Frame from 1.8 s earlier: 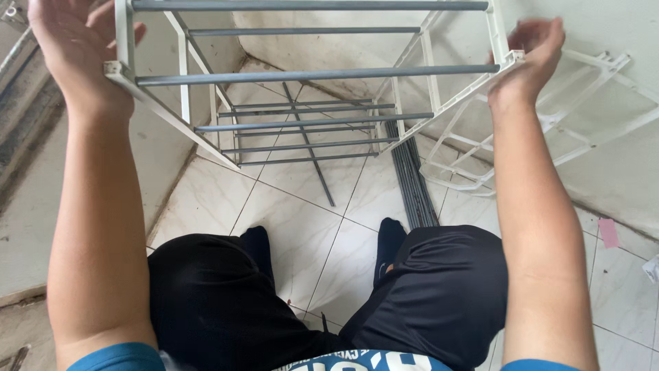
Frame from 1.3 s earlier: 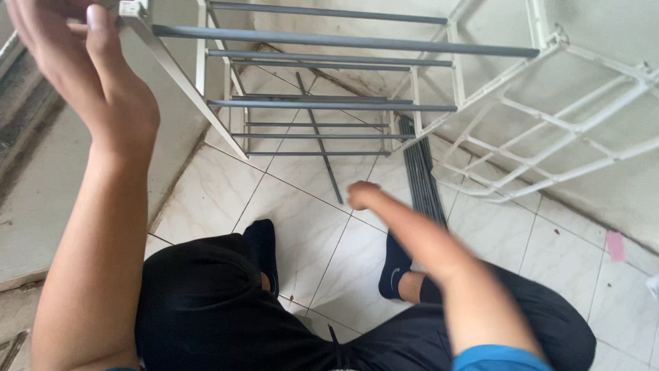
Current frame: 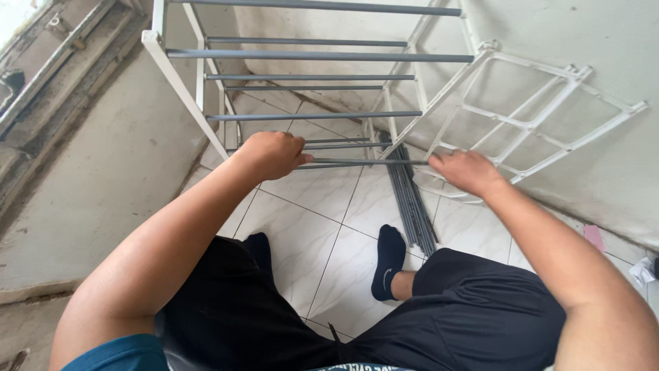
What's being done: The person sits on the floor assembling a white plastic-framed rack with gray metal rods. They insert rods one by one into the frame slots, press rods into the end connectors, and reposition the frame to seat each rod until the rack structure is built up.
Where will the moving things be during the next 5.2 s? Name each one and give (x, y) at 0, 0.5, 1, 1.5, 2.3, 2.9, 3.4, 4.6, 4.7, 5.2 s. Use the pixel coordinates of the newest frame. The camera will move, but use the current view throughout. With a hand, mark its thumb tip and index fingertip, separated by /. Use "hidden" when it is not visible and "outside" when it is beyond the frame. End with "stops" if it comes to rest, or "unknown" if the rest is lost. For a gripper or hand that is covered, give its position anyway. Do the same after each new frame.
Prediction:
white-framed rack with gray rods: (309, 88) (309, 88) (309, 88) (318, 78) (339, 128) (367, 132) (375, 144) (384, 97) (383, 98) (376, 98)
gray metal rod: (350, 163) (408, 121) (484, 58) (504, 64) (472, 63) (366, 88) (376, 98) (421, 80) (431, 90) (419, 93)
left hand: (313, 160)/(294, 154) (333, 119)/(310, 126) (330, 69)/(332, 69) (333, 42)/(308, 0) (287, 41)/(348, 57) (308, 45)/(380, 100) (265, 75)/(309, 109) (278, 69)/(289, 79) (274, 69)/(285, 80) (255, 63)/(271, 83)
right hand: (443, 168)/(435, 161) (387, 134)/(393, 117) (494, 64)/(501, 57) (515, 68)/(519, 67) (471, 70)/(482, 63) (379, 77)/(377, 64) (394, 92)/(394, 85) (396, 74)/(419, 68) (399, 77)/(422, 70) (390, 91)/(397, 80)

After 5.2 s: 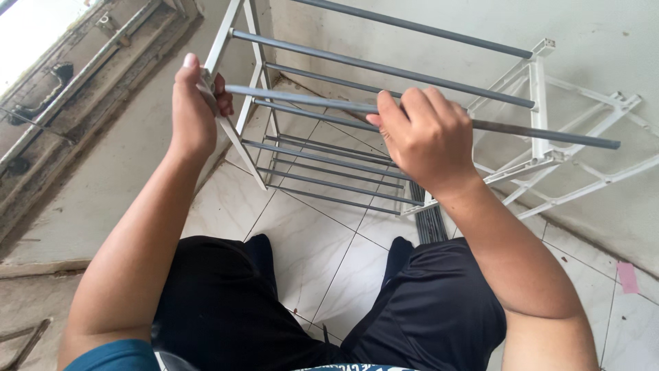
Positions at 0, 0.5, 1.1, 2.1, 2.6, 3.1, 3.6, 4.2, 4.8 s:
white-framed rack with gray rods: (360, 118) (359, 123) (355, 123) (354, 127) stops
gray metal rod: (422, 116) (405, 118) (398, 121) (394, 125) (390, 127) stops
left hand: (189, 60)/(218, 88) (194, 74)/(216, 98) (186, 76)/(219, 105) (194, 91)/(216, 105) (192, 93)/(210, 111) stops
right hand: (370, 115)/(381, 99) (356, 117)/(366, 100) (354, 122)/(361, 106) (352, 127)/(360, 111) (352, 130)/(360, 113) stops

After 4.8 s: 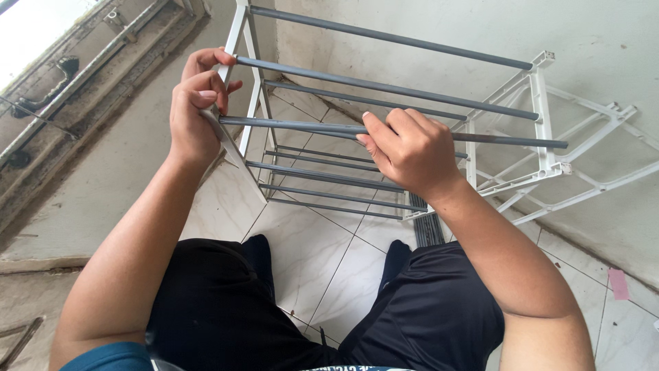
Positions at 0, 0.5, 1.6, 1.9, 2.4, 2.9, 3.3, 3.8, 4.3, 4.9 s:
gray metal rod: (394, 132) (393, 135) (399, 138) (399, 137) (396, 139) (397, 144) (401, 144) (403, 145) (398, 148) (392, 148)
left hand: (204, 92)/(220, 112) (204, 91)/(220, 111) (213, 103)/(228, 118) (215, 101)/(227, 117) (207, 100)/(223, 111) (186, 66)/(234, 95) (190, 68)/(237, 91) (193, 53)/(248, 89) (191, 61)/(246, 93) (183, 63)/(240, 88)
right hand: (360, 136)/(366, 118) (358, 135)/(377, 131) (355, 139)/(370, 133) (344, 141)/(352, 128) (335, 145)/(340, 125) (331, 142)/(339, 134) (329, 143)/(345, 141) (325, 142)/(335, 135) (315, 146)/(335, 147) (314, 142)/(325, 144)

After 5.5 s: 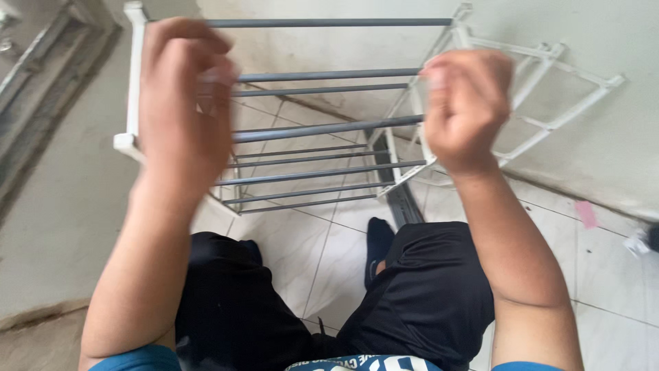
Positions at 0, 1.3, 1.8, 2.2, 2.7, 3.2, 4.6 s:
white-framed rack with gray rods: (304, 129) (313, 127) (315, 125) (316, 126) (318, 125) (325, 125) (456, 109)
gray metal rod: (299, 131) (295, 145) (302, 145) (302, 145) (305, 145) (312, 143) (452, 126)
left hand: (217, 91)/(218, 71) (425, 136)/(476, 113) (425, 138)/(475, 116) (423, 138)/(476, 116) (423, 142)/(477, 118) (425, 138)/(478, 118) (548, 123)/(603, 103)
right hand: (437, 72)/(434, 72) (478, 131)/(489, 113) (479, 134)/(491, 116) (478, 135)/(491, 117) (481, 134)/(495, 115) (478, 141)/(494, 119) (587, 122)/(615, 101)

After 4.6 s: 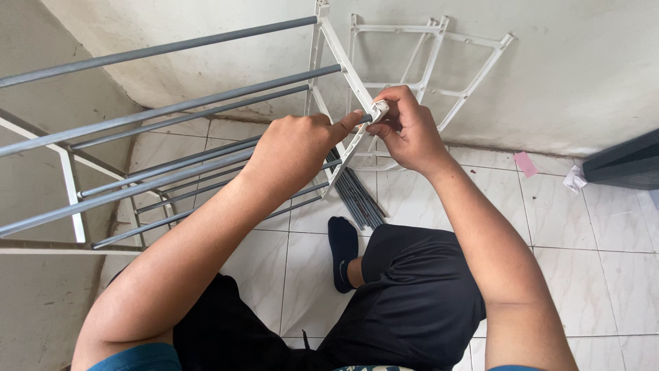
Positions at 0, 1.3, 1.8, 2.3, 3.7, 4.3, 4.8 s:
white-framed rack with gray rods: (201, 146) (188, 160) (184, 157) (183, 158) (206, 164) (192, 158) (191, 165)
gray metal rod: (191, 170) (175, 187) (169, 186) (169, 187) (195, 187) (176, 193) (177, 203)
left hand: (318, 138)/(358, 107) (347, 149)/(348, 133) (344, 148)/(350, 131) (352, 149)/(349, 134) (352, 153)/(357, 148) (361, 155)/(337, 146) (371, 159)/(345, 169)
right hand: (367, 125)/(380, 100) (364, 136)/(360, 108) (358, 137)/(359, 104) (359, 138)/(358, 103) (365, 143)/(362, 114) (405, 58)/(351, 75) (377, 74)/(342, 93)

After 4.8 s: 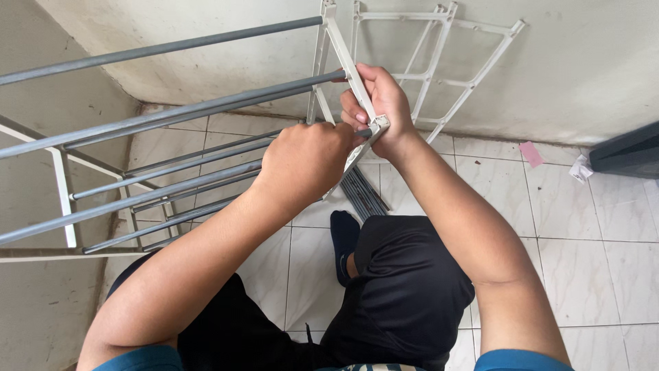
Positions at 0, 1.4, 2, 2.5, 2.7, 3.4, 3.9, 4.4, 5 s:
white-framed rack with gray rods: (199, 149) (194, 150) (208, 142) (227, 136) (227, 134) (222, 136) (224, 137) (224, 136) (238, 126)
gray metal rod: (187, 183) (182, 184) (187, 158) (245, 140) (250, 141) (248, 142) (253, 142) (248, 141) (276, 134)
left hand: (360, 142)/(337, 152) (340, 150)/(321, 157) (43, 97)/(56, 82) outside outside outside/(6, 84) outside outside/(9, 85) outside/(30, 49)
right hand: (365, 65)/(334, 82) (356, 69)/(329, 84) (329, 81)/(336, 55) (188, 170)/(184, 151) (185, 165)/(181, 147) (189, 171)/(185, 156) (190, 167)/(193, 157) (191, 175)/(196, 162) (183, 108)/(178, 93)

